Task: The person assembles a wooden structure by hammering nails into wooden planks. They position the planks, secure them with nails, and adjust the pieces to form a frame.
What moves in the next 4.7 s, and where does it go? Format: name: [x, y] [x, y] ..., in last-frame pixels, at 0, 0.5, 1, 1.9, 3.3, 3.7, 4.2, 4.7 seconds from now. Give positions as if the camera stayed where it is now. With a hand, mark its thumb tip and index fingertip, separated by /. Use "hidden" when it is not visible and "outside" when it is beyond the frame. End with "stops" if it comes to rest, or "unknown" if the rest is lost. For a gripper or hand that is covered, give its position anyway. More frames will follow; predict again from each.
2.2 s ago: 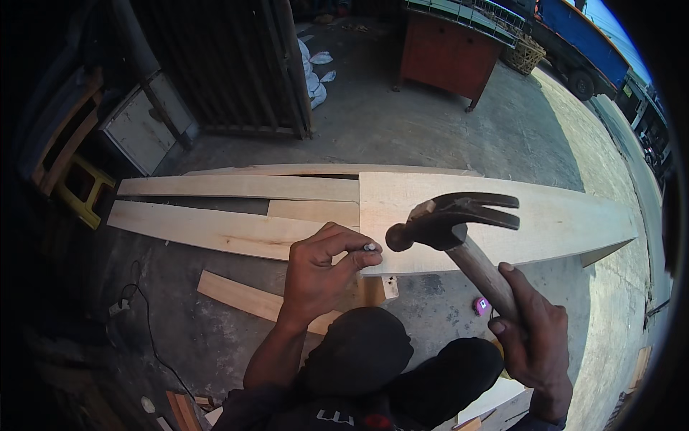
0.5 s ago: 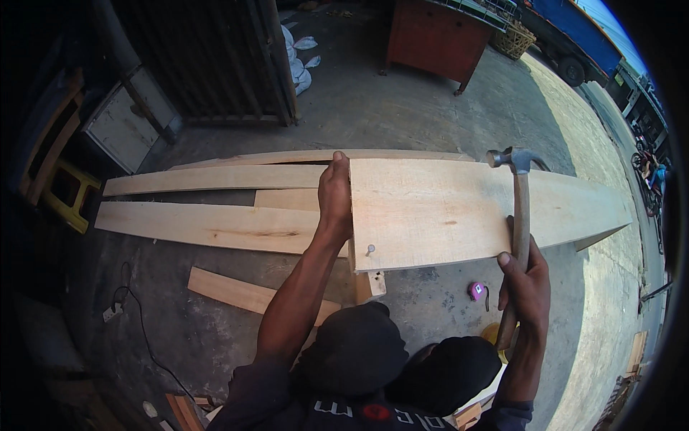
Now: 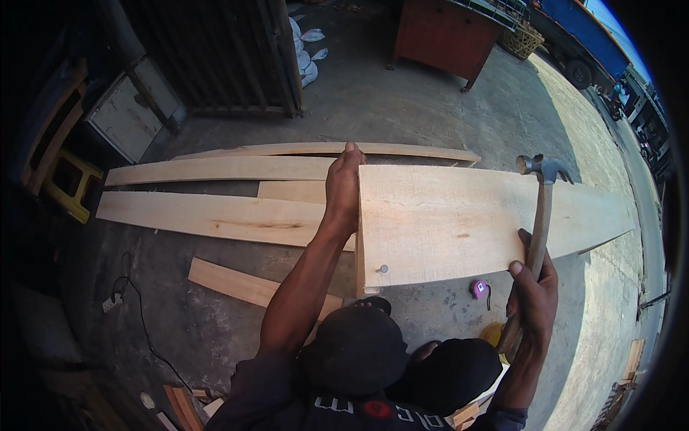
claw hammer with wooden handle: [543, 215] [546, 216] [546, 214] [547, 209] [540, 283] [635, 328] [486, 269] [502, 274]
wooden frame (long plank with end boards): [490, 223] [490, 224] [491, 221] [489, 217] [468, 210] stops
left hand: [350, 143]/[365, 167] [356, 138]/[363, 164] [354, 141]/[368, 164] [357, 141]/[368, 166] [401, 159]/[388, 174] [401, 154]/[386, 168] stops
right hand: [513, 264]/[521, 239] [514, 265]/[523, 242] [515, 263]/[524, 239] [516, 259]/[524, 236] [517, 331]/[538, 279] [584, 333]/[578, 279] [521, 335]/[535, 294] [524, 332]/[547, 286]

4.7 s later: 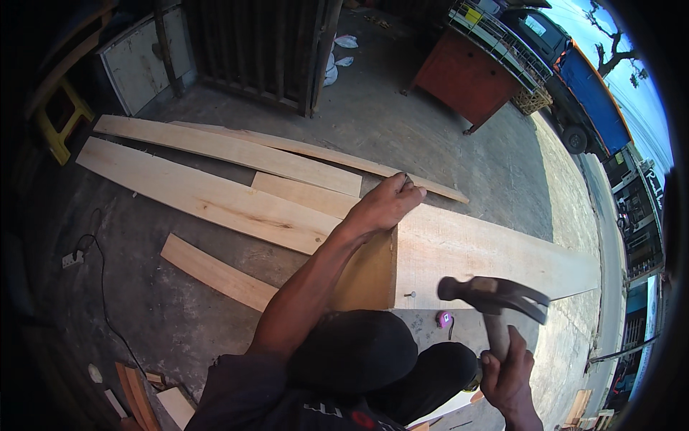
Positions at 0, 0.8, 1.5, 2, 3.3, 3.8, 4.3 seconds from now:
claw hammer with wooden handle: [493, 310] [449, 318] [510, 278] [488, 240] [603, 204] [466, 219] [596, 205]
steel nail: [407, 179] [400, 178] [426, 190] [424, 204] [408, 208] stops
left hand: [425, 190]/[409, 199] [417, 178]/[405, 198] [429, 198]/[432, 198] [420, 202]/[422, 202] [391, 208]/[404, 215] stops
right hand: [506, 358]/[527, 325] [464, 364]/[476, 335] [502, 333]/[514, 309] [488, 305]/[500, 272] [561, 272]/[556, 242] [506, 277]/[521, 253] [529, 273]/[534, 248]

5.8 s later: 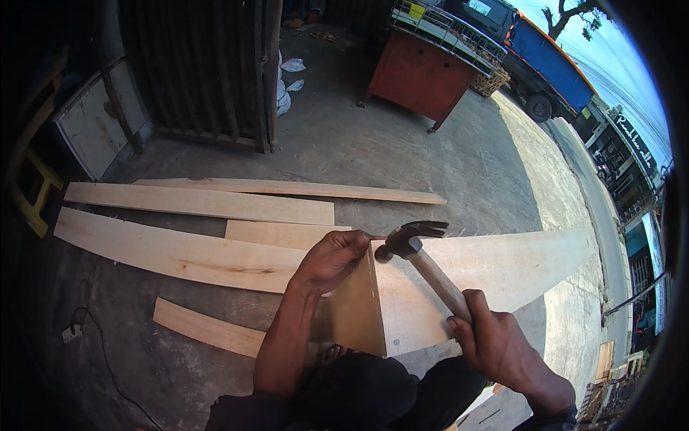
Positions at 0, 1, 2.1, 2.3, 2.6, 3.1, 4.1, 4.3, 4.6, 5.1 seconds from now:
claw hammer with wooden handle: [424, 264] [429, 355] [432, 356] [432, 356] [432, 356] [412, 349] [542, 326] [566, 322] [482, 310] [463, 299]
steel nail: hidden hidden [500, 345] [499, 345] [477, 334] [406, 293] [388, 281] [392, 290] [393, 282] [396, 291]
left hand: [362, 239]/[380, 245] [366, 247]/[367, 217] [364, 208]/[361, 194] [471, 358]/[483, 334] [469, 385]/[492, 366] [381, 285]/[384, 263] [380, 288]/[378, 281] [385, 296]/[383, 287] [386, 287]/[381, 277] [384, 294]/[381, 283]
right hand: [459, 324]/[471, 296] [413, 367]/[410, 368] [497, 355]/[498, 355] [496, 354]/[503, 346] [481, 378]/[490, 361] [411, 372]/[421, 367] [530, 343]/[544, 325] [542, 351]/[557, 323] [478, 355]/[493, 311] [475, 345]/[484, 289]

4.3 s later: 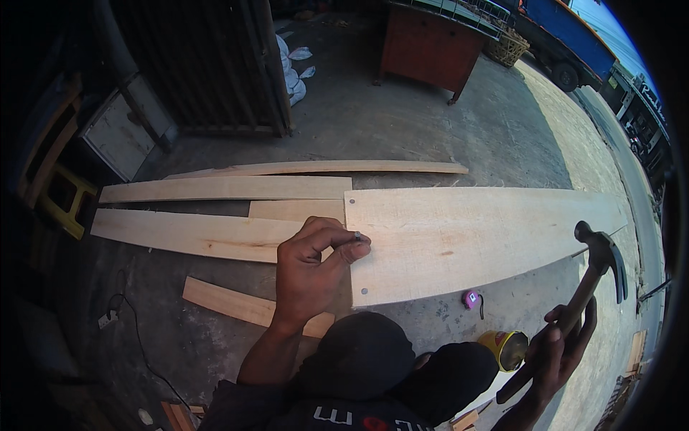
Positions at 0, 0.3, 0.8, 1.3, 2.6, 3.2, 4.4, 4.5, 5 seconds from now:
claw hammer with wooden handle: [584, 291] [462, 261] [420, 237] [492, 202] [545, 249] [604, 243] [506, 346] [481, 349] [454, 352]
wooden frame (long plank with end boards): [484, 235] [484, 235] [484, 235] [484, 235] [484, 235] [484, 235] [556, 204] [564, 211] [537, 284]
left hand: [364, 249]/[362, 240] [365, 240]/[360, 229] [365, 248]/[362, 236] [326, 180]/[350, 181] [365, 184]/[366, 218] [367, 185]/[366, 219] [405, 127]/[393, 102] [429, 130]/[429, 96] [455, 117]/[459, 115]
right hand: [555, 327]/[577, 294] [473, 322]/[485, 268] [459, 305]/[459, 235] [521, 298]/[535, 216] [483, 312]/[505, 252] [471, 305]/[489, 249] [497, 359]/[500, 360] [477, 364]/[483, 364] [574, 335]/[555, 319]

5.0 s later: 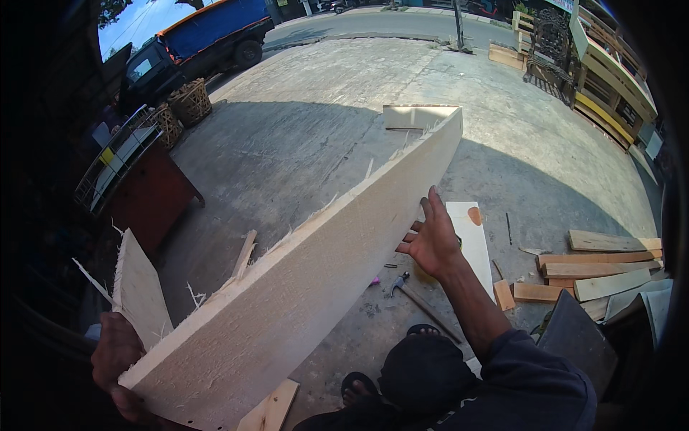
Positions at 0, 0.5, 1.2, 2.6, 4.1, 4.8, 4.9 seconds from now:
wooden frame (long plank with end boards): [339, 253] [384, 246] [394, 260] [334, 251] [315, 282] [343, 234] [343, 234]
long wide plank with dark streak: [269, 409] [269, 409] [269, 409] [269, 409] [269, 409] outside outside
left hand: [123, 388]/[131, 354] [267, 345]/[276, 354] [290, 317]/[274, 316] [264, 383]/[242, 380] [318, 366]/[277, 368] outside outside
right hand: [435, 190]/[413, 201] [393, 253]/[399, 244] [385, 257]/[395, 259] [364, 277]/[364, 257] [366, 288]/[362, 282] [369, 300]/[365, 296] [349, 297]/[345, 293]

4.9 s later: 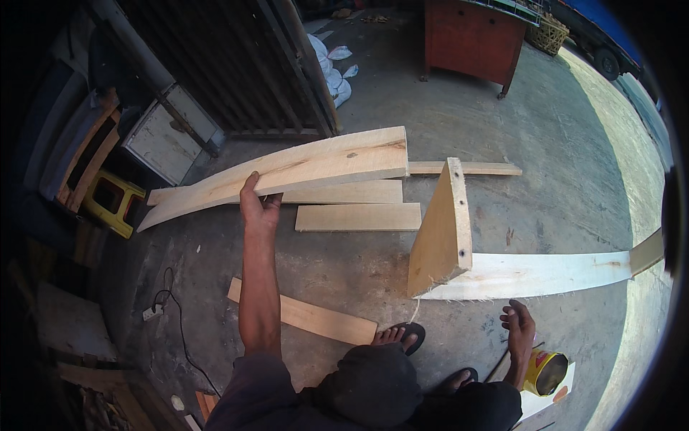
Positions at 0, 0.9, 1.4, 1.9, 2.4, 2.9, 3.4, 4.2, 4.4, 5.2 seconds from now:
long wide plank with dark streak: [269, 175] [435, 125] [536, 145] [596, 207] [614, 228] [605, 234] [548, 227] [565, 235] [563, 238] [561, 240]
left hand: [257, 173]/[260, 173] [242, 185]/[268, 192] [266, 170]/[269, 187] [390, 124]/[370, 148] [288, 185]/[281, 190] [423, 129]/[427, 162] [427, 115]/[434, 126] [459, 151]/[478, 175] [468, 167]/[488, 183] [431, 161]/[454, 170]
right hand: [512, 310]/[511, 302] [529, 145]/[511, 138] [659, 178]/[637, 158] [596, 256]/[590, 220] unknown

